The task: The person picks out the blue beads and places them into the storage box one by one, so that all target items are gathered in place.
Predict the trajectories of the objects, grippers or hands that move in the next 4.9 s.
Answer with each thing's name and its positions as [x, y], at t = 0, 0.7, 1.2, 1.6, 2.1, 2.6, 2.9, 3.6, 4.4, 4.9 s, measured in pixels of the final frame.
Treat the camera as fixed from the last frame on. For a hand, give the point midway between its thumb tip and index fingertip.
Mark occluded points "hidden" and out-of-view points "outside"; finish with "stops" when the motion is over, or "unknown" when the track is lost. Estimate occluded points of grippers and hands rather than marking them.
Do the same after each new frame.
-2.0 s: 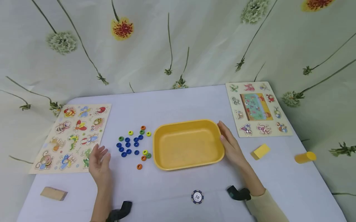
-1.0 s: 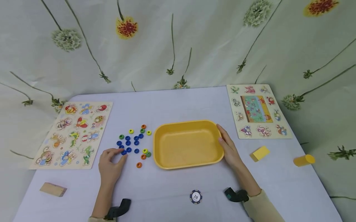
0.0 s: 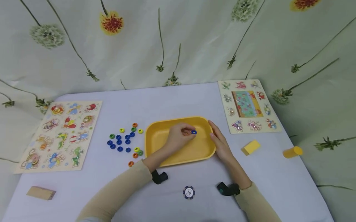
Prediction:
blue bead: [194, 132] [199, 138] stops
blue bead: [113, 146] [113, 146] [113, 146] [113, 146] [112, 146] [168, 128] [189, 135] [194, 139] stops
blue bead: [120, 149] [120, 149] [120, 149] [120, 149] [120, 149] [120, 149] [120, 149] [120, 149] [118, 149] [140, 137]
left hand: [188, 132] [193, 137] [102, 133] [100, 144] [105, 145] [159, 130] [183, 136] [172, 137] [113, 148] [135, 138]

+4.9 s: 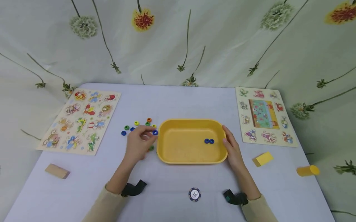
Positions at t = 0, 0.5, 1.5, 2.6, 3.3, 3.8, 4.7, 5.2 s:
blue bead: [155, 133] [198, 136] [202, 142] stops
blue bead: [123, 133] [123, 133] [123, 133] [123, 133] [178, 130] [198, 142] stops
left hand: [150, 133] [192, 137] [170, 133] [116, 131] [171, 132] [189, 141] [125, 127] [123, 132]

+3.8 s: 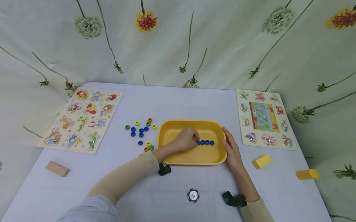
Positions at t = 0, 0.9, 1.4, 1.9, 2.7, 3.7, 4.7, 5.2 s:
blue bead: [133, 134] [133, 134] [133, 134] [131, 131] [195, 145] stops
blue bead: [140, 143] [140, 143] [140, 143] [140, 143] [140, 143] [140, 143] [141, 142] [190, 136]
left hand: [189, 141] [126, 126] [124, 131] [127, 130] [188, 146] [132, 137] [137, 141] [183, 137]

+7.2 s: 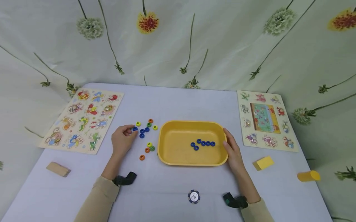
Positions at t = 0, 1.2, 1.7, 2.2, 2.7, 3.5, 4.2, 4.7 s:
blue bead: [135, 129] [191, 139] stops
blue bead: [142, 136] [142, 136] [142, 136] [141, 136] [148, 131] [187, 142] stops
left hand: [131, 128] [175, 135] [135, 133] [135, 135] [144, 131] [181, 141] [137, 127] [136, 130]

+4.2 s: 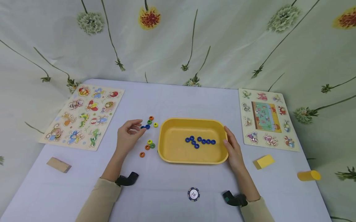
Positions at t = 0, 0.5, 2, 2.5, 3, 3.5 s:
blue bead: [143, 128] [143, 128] [190, 146] stops
left hand: [138, 125] [136, 127] [184, 146] [147, 124] [140, 125] unknown

